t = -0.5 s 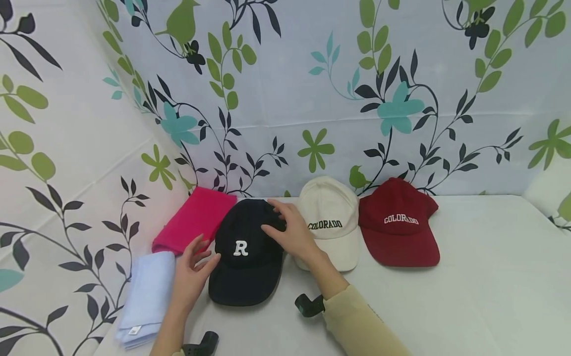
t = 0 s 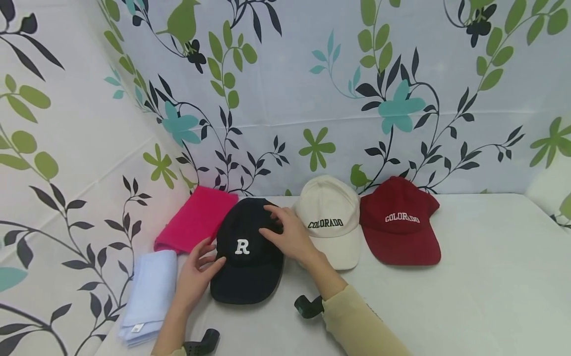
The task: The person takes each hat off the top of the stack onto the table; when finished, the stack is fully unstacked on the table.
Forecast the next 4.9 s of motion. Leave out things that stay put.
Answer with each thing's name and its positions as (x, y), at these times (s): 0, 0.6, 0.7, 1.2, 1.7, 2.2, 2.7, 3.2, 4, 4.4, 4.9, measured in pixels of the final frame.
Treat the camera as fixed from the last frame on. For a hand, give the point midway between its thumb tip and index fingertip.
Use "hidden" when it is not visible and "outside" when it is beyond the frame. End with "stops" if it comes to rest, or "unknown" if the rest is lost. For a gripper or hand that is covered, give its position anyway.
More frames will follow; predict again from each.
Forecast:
black cap with white R: (250, 249) (249, 250) (249, 249) (249, 250) (250, 248) (250, 246) (255, 241) (262, 236) (282, 221) (297, 215) (321, 208)
left hand: (214, 247) (216, 254) (216, 255) (216, 258) (216, 256) (216, 251) (220, 245) (228, 241) (246, 226) (263, 220) (286, 216)
right hand: (258, 218) (260, 224) (260, 224) (260, 228) (261, 228) (263, 224) (268, 217) (274, 210) (296, 197) (313, 192) (338, 184)

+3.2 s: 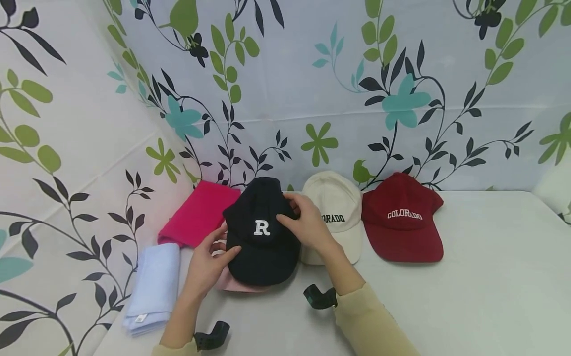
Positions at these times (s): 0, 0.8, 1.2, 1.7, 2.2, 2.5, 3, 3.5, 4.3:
black cap with white R: (263, 231) (283, 216) (298, 210) (322, 203) (350, 195) (366, 191) (394, 188) (417, 184) (457, 185)
left hand: (229, 235) (247, 221) (264, 216) (287, 211) (313, 204) (327, 200) (352, 198) (374, 195) (412, 196)
right hand: (275, 205) (297, 193) (314, 187) (339, 180) (368, 170) (385, 165) (412, 161) (438, 157) (478, 157)

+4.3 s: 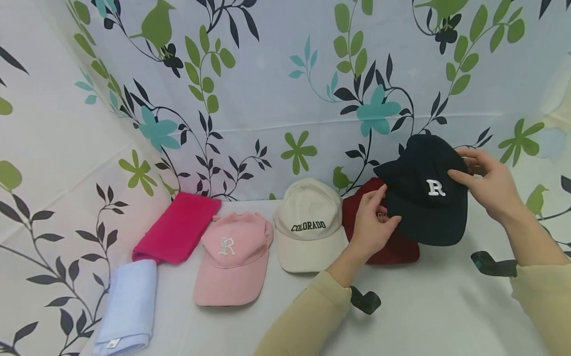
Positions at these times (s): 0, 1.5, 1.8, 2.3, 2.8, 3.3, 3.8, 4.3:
black cap with white R: (426, 189) (457, 211) (457, 217) (452, 220) stops
left hand: (387, 200) (427, 225) (431, 232) (432, 236) (427, 235) (420, 225) (411, 215) (394, 215)
right hand: (444, 162) (473, 185) (471, 190) (461, 193) (459, 195) (460, 191) (455, 183) (446, 187)

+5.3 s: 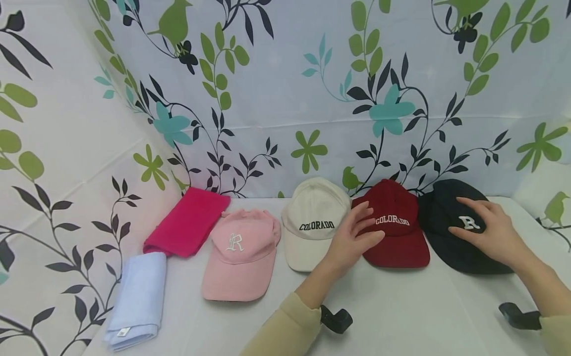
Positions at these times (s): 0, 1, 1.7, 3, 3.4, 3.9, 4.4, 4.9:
left hand: (370, 217) (354, 228) (344, 231) (316, 231) (306, 232) (284, 234) (265, 240) (248, 242)
right hand: (449, 212) (450, 227) (448, 221) (431, 205) (406, 203) (366, 207) (326, 213) (298, 214)

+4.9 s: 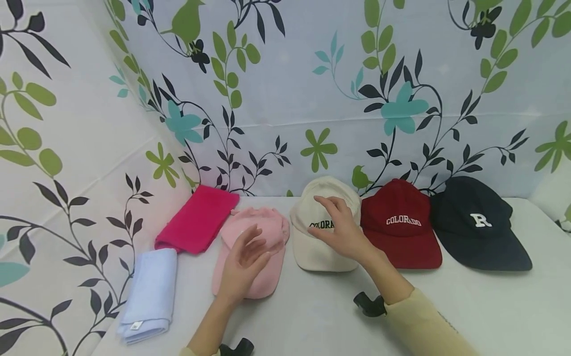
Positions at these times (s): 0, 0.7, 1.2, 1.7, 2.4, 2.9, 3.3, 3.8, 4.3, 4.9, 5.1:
left hand: (258, 240) (228, 247) (218, 249) (215, 254) (215, 259) (217, 260) (217, 260) (218, 259) (220, 259) (222, 253) (222, 249)
right hand: (308, 212) (283, 215) (271, 217) (270, 224) (268, 229) (266, 221) (265, 220) (265, 219) (268, 217) (269, 211) (269, 207)

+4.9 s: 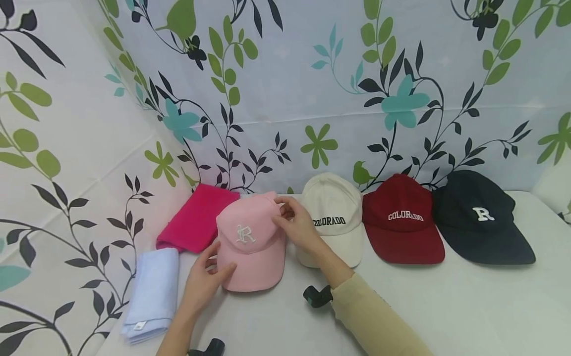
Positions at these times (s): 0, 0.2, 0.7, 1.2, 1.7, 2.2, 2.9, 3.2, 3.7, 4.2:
pink cap with white R: (251, 242) (252, 240) (256, 230) (258, 227) (259, 230) stops
left hand: (223, 252) (224, 248) (229, 238) (230, 235) (231, 238) (232, 243) (230, 240) (227, 240) (220, 248) (219, 251)
right hand: (270, 209) (270, 205) (275, 197) (278, 195) (278, 200) (277, 202) (278, 199) (271, 202) (246, 230) (241, 250)

